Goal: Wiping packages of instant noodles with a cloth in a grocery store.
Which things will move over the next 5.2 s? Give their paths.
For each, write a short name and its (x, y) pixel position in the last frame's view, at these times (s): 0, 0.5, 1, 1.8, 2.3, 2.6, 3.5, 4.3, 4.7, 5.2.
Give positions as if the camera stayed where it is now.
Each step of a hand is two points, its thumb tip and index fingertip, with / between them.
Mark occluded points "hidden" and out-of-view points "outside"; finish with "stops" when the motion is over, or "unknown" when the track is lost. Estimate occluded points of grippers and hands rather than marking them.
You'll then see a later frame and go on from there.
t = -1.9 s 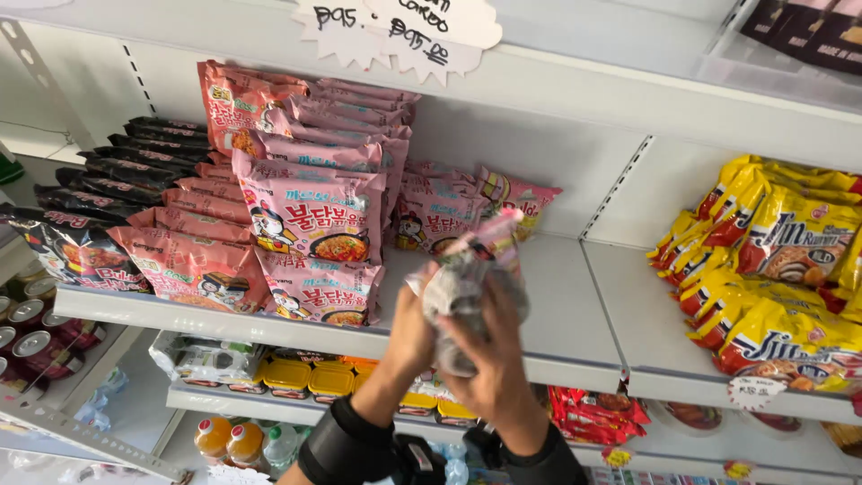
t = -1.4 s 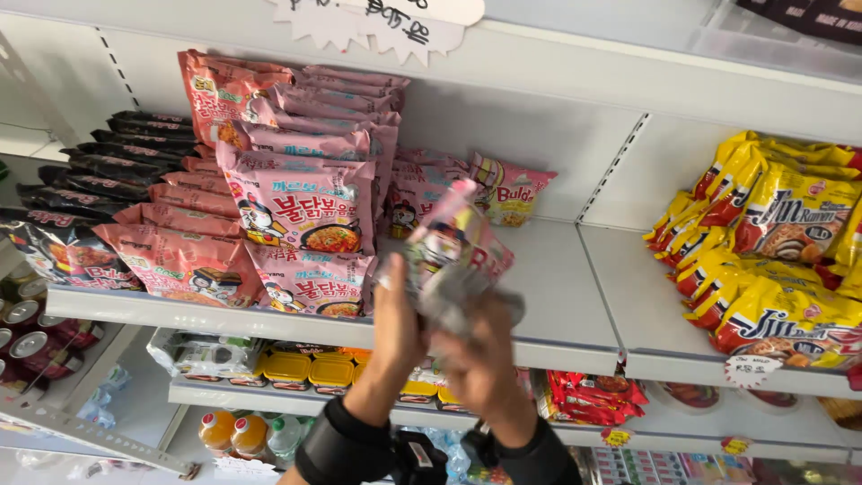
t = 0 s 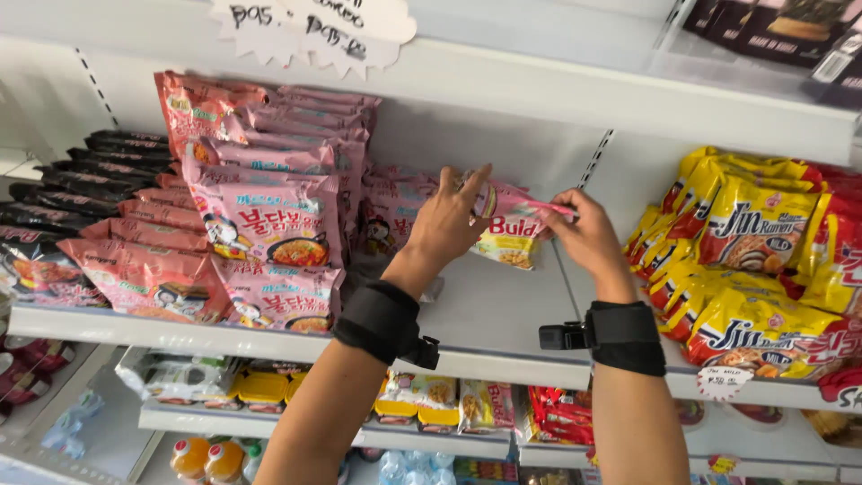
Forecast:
pink and yellow Buldak noodle packet: (509, 226) (507, 232) (499, 228) (492, 230) (491, 222) stops
grey striped cloth: (431, 288) (431, 288) (431, 288) (431, 288) (431, 288) (431, 288) (397, 293) (154, 408) outside outside
left hand: (487, 224)/(486, 166) (488, 200)/(487, 191) (484, 201)/(477, 193) (482, 204)/(485, 194) (483, 211)/(490, 202) (481, 212)/(487, 206) (401, 290)/(404, 261) (447, 311)/(423, 282) (454, 335)/(489, 343) (457, 381)/(468, 360)
right hand: (544, 212)/(549, 212) (535, 215)/(535, 214) (512, 223)/(520, 207) (504, 223)/(516, 199) (502, 217)/(516, 191) (507, 218)/(518, 189) (397, 316)/(399, 292) (409, 362)/(470, 305) (464, 405)/(498, 342) (469, 413)/(495, 374)

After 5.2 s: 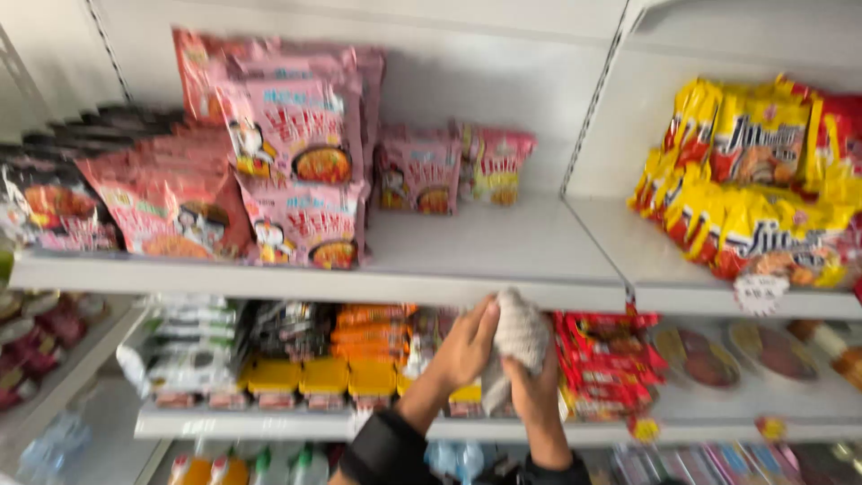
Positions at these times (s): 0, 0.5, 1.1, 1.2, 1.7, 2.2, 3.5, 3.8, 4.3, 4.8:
grey striped cloth: (519, 339) (471, 368) (465, 376) (463, 379) (489, 390) (537, 419) (625, 81) (587, 144) (447, 222) (427, 218)
white Buldak noodle packet: (450, 360) (450, 360) (450, 360) (445, 359) (451, 358) (470, 397) (589, 36) (571, 101) (456, 185) (431, 203)
left hand: (492, 302)/(499, 286) (443, 332)/(444, 337) (444, 366)/(449, 338) (439, 364)/(451, 339) (450, 367)/(448, 343) (456, 406)/(453, 385) (495, 30)/(537, 8) (492, 104)/(536, 120) (378, 176)/(431, 194) (357, 185)/(409, 182)
right hand: (506, 354)/(530, 307) (469, 370)/(484, 338) (464, 371)/(475, 343) (460, 374)/(471, 345) (489, 381)/(517, 348) (539, 405)/(555, 367) (597, 139)/(647, 102) (530, 214)/(586, 149) (435, 268)/(447, 198) (422, 263)/(428, 200)

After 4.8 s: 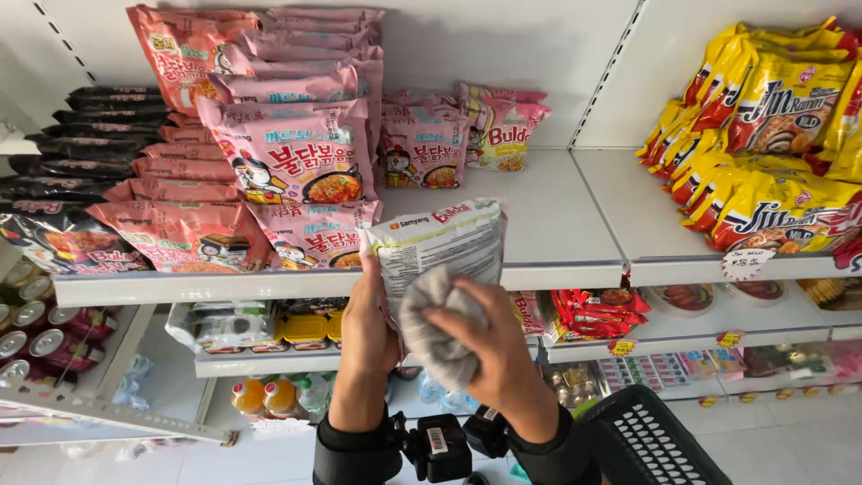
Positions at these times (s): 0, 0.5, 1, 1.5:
grey striped cloth: (439, 323) (483, 309) (501, 292) (472, 326)
left hand: (370, 256)/(415, 238) (381, 271)/(419, 250) (364, 269)/(393, 245) (362, 269)/(392, 245)
right hand: (435, 339)/(438, 300) (473, 330)/(475, 301) (489, 307)/(497, 282) (470, 342)/(477, 319)

